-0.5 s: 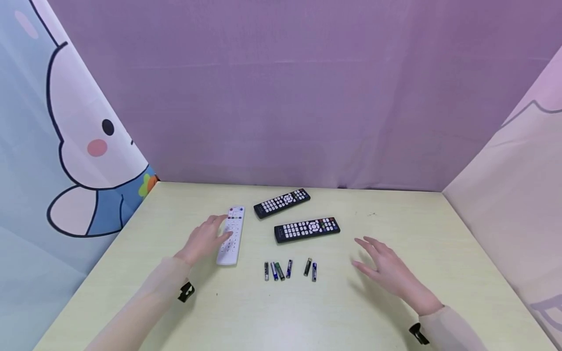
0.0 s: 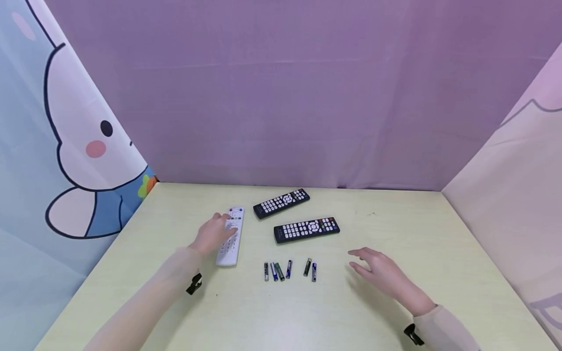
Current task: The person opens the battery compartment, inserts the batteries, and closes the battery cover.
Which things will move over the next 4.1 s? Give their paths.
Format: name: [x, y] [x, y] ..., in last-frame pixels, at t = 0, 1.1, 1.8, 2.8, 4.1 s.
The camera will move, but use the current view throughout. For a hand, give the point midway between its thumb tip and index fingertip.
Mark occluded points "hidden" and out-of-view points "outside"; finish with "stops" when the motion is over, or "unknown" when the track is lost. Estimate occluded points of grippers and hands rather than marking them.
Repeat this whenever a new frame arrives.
white remote control: [232, 236] [231, 236] [232, 226] [245, 232] [273, 241]
white battery cover: hidden hidden hidden [246, 253] [281, 263]
left hand: [230, 224] [231, 225] [228, 218] [238, 224] [258, 237]
right hand: [348, 259] [341, 265] [341, 265] [323, 271] [289, 263]

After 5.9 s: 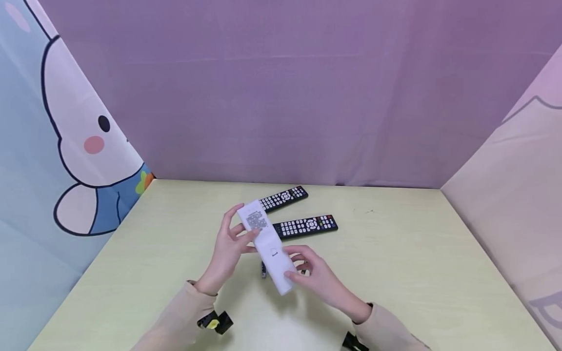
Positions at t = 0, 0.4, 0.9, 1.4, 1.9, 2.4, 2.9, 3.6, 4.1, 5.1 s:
white remote control: [268, 247] [268, 246] [269, 244] [270, 246] [270, 246] [269, 244] [267, 243] [259, 244] [254, 246] [251, 247]
white battery cover: [282, 269] [284, 269] [286, 267] [288, 270] [289, 270] [295, 264] [298, 257] [324, 245] [340, 248] [359, 256]
left hand: [247, 218] [248, 218] [250, 218] [252, 222] [252, 221] [247, 218] [245, 219] [235, 220] [230, 220] [226, 222]
right hand: [283, 261] [276, 265] [275, 268] [277, 271] [279, 273] [289, 264] [295, 257] [323, 242] [338, 246] [354, 255]

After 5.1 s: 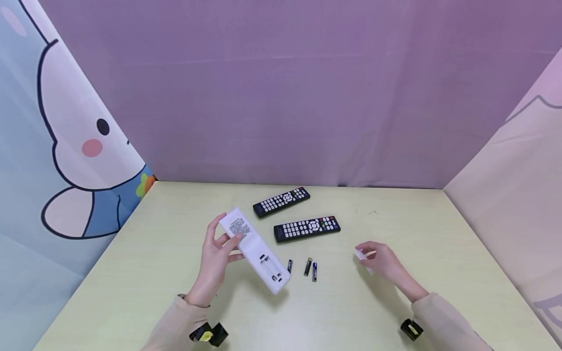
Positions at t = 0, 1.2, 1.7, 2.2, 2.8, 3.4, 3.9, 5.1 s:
blue and silver battery: [314, 271] [314, 271] [314, 271] [314, 271] [314, 271] [314, 271] [317, 271] [309, 258]
right hand: [358, 257] [358, 263] [352, 253] [334, 257] [318, 262] [312, 267] [311, 270] [307, 253]

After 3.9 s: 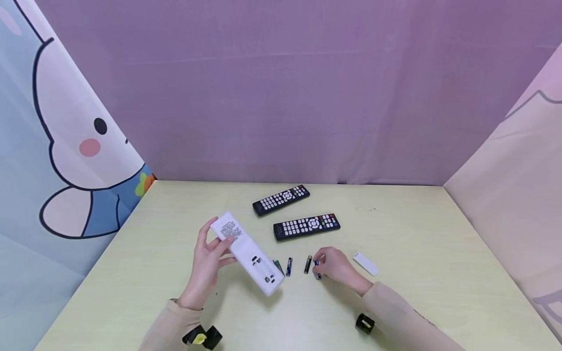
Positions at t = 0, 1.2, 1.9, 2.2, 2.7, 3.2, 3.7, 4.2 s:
white remote control: [247, 253] [250, 254] [259, 252] [262, 252] [266, 251] stops
blue and silver battery: [317, 269] [308, 255] [294, 257] [288, 260] [283, 265] stops
left hand: [220, 229] [223, 229] [232, 225] [235, 224] [241, 223] stops
right hand: [311, 268] [306, 251] [294, 252] [288, 255] [281, 259] [278, 263] [279, 267] [275, 276]

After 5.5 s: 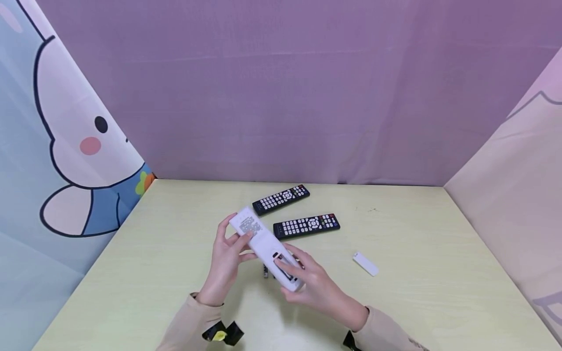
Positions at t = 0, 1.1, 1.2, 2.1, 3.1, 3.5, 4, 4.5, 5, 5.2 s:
white remote control: [266, 250] [260, 253] [259, 253] [245, 258] [240, 260] [240, 261] [240, 261] [242, 260] stops
blue and silver battery: [284, 270] [275, 272] [274, 272] [258, 276] [253, 278] [253, 278] [254, 277] [255, 277] [257, 277] [260, 276]
black and green battery: [306, 267] [306, 267] [306, 267] [306, 267] [307, 265] [310, 265] [311, 265] [313, 260] [306, 254] [302, 254]
left hand: [240, 225] [234, 228] [233, 228] [218, 234] [213, 237] [213, 237] [213, 237] [213, 237] stops
right hand: [277, 275] [282, 272] [284, 268] [305, 258] [304, 262] [304, 263] [307, 263] [309, 255] [308, 249] [306, 249]

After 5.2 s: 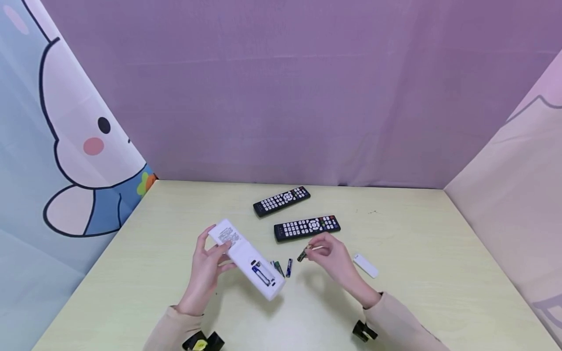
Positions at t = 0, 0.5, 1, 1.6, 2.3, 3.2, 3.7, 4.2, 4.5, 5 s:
white remote control: [247, 258] [255, 256] [260, 253] [262, 252] [263, 253] stops
blue and silver battery: [261, 276] [268, 272] [275, 269] [278, 267] [279, 269] [278, 272] stops
black and green battery: [304, 253] [295, 258] [289, 264] [286, 266] [284, 264] [283, 267] [285, 267] [286, 270] stops
left hand: [219, 236] [227, 232] [232, 228] [235, 227] [236, 229] stops
right hand: [307, 249] [299, 256] [294, 265] [291, 273] [289, 275] [289, 272] [289, 274] [288, 271] [287, 272] [298, 271]

